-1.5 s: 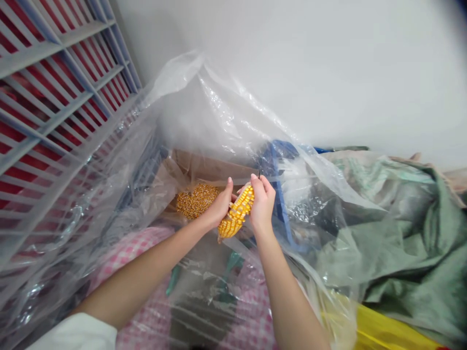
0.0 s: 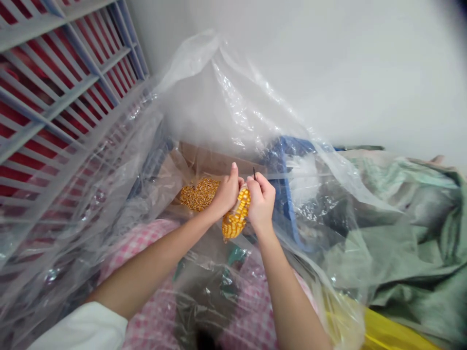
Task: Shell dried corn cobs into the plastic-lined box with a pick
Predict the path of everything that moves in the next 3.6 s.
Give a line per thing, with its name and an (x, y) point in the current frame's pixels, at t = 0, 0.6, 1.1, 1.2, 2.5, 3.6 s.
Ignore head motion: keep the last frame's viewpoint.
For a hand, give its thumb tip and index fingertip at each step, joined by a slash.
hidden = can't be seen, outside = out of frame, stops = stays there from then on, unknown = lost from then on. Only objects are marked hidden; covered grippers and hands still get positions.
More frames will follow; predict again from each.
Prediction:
left hand: (237, 163)/(244, 192) (242, 163)/(244, 185) (239, 161)/(250, 183) (235, 158)/(247, 181) (242, 162)/(247, 183) (252, 173)/(262, 179)

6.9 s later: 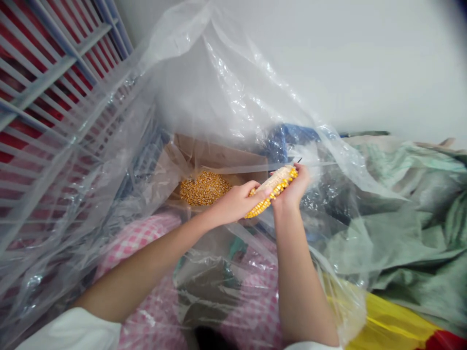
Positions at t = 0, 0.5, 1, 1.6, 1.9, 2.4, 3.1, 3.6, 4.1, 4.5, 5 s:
dried corn cob: (270, 192) (262, 180) (263, 183) (259, 180) (249, 173) (248, 189) (241, 184) (228, 184) (242, 182) (234, 184) (231, 171)
green-handled metal pick: hidden hidden (298, 166) (277, 171) (267, 173) (270, 169) (274, 163) (265, 166) (273, 158) (268, 169) (269, 168)
left hand: (269, 190)/(266, 192) (255, 179)/(255, 178) (253, 176)/(252, 189) (253, 180)/(249, 192) (242, 164)/(245, 175) (249, 177)/(249, 189) (246, 168)/(244, 189) (239, 168)/(230, 192) (248, 167)/(247, 182) (242, 172)/(238, 189) (234, 157)/(235, 174)

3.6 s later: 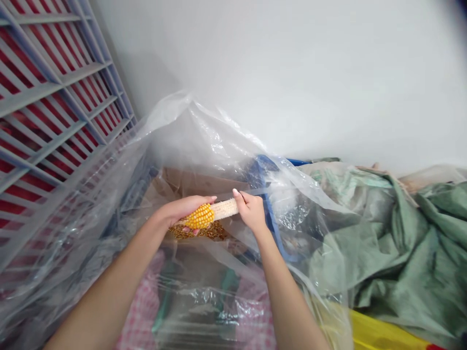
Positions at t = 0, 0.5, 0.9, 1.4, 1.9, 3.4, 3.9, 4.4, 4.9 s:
dried corn cob: (212, 213) (223, 210) (217, 213) (215, 201) (215, 199) (215, 195) (214, 187) (214, 186) (219, 187)
green-handled metal pick: (242, 195) (248, 188) (246, 198) (247, 196) (267, 189) hidden hidden (226, 213) (222, 209)
left hand: (220, 198)/(214, 221) (227, 198)/(228, 210) (223, 202)/(220, 217) (215, 189)/(218, 203) (213, 188)/(219, 206) (214, 187)/(227, 199) (211, 179)/(220, 186) (206, 173)/(215, 182) (209, 179)/(218, 185)
right hand: (234, 192)/(242, 208) (241, 186)/(245, 199) (237, 194)/(238, 206) (238, 187)/(233, 199) (256, 186)/(245, 184) unknown

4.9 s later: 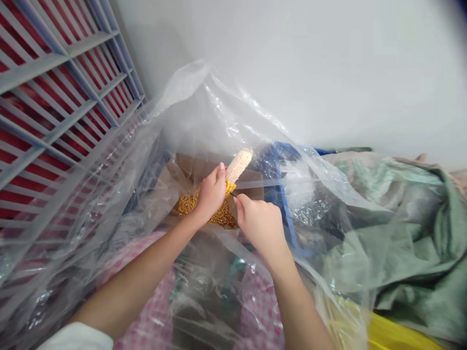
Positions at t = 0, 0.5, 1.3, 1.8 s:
green-handled metal pick: (235, 197) (229, 196) (226, 195) (225, 197)
left hand: (223, 165)/(231, 172) (219, 165)/(227, 172) (217, 163)/(218, 178) (218, 166)/(219, 181)
right hand: (239, 199)/(240, 207) (231, 196)/(227, 207) (226, 200)/(230, 209) (227, 202)/(229, 209)

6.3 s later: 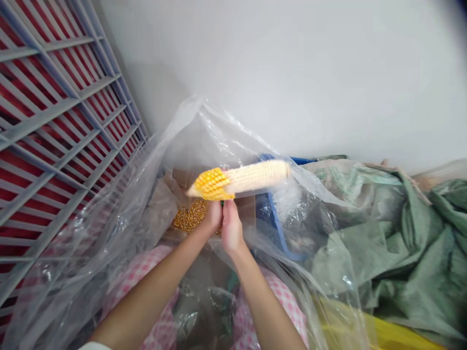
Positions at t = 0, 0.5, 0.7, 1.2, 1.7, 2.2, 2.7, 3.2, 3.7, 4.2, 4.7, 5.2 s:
dried corn cob: (239, 180) (265, 175) (280, 179) (227, 183) (223, 185) (212, 190) (212, 186) (218, 184) (210, 179) (212, 181) (215, 182) (217, 182)
green-handled metal pick: (223, 204) (231, 201) (244, 195) (252, 204) (250, 198) (247, 193) (232, 202) (229, 201) (222, 208) (223, 210) (226, 212) (227, 214)
right hand: (230, 196)/(220, 183) (234, 187)/(223, 185) (245, 183)/(236, 184) (240, 198)/(233, 197) (233, 193)/(230, 205) (252, 184)/(246, 198) (235, 196)/(233, 202) (228, 196)/(222, 197) (248, 181)/(244, 179) (315, 174)/(304, 174) (343, 177)/(333, 172) (296, 220)/(288, 212)

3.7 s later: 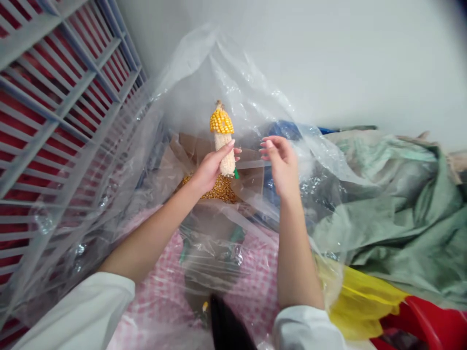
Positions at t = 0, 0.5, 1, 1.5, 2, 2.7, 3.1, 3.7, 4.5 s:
dried corn cob: (223, 140) (226, 143) (229, 144) (231, 144) (233, 144) (231, 145) stops
green-handled metal pick: (236, 172) (236, 174) (239, 176) (240, 178) (241, 177) (240, 178) (241, 180) (240, 180) (227, 182)
small clump of corn kernels: (205, 306) (205, 306) (205, 306) (205, 306) (205, 306) (205, 306) (205, 306) (222, 286) hidden
left hand: (232, 143)/(238, 148) (236, 144)/(241, 152) (238, 145)/(244, 154) (241, 147)/(246, 153) (241, 147)/(245, 153) (240, 145)/(243, 150) (242, 147)/(245, 151) (240, 145)/(245, 151) (238, 149)/(243, 159)
right hand: (268, 144)/(262, 142) (364, 133)/(347, 133) (393, 139)/(380, 133) (325, 185)/(317, 176) outside (287, 322)/(263, 328) (216, 325)/(215, 312) (224, 290)/(221, 287) (255, 156)/(240, 161)

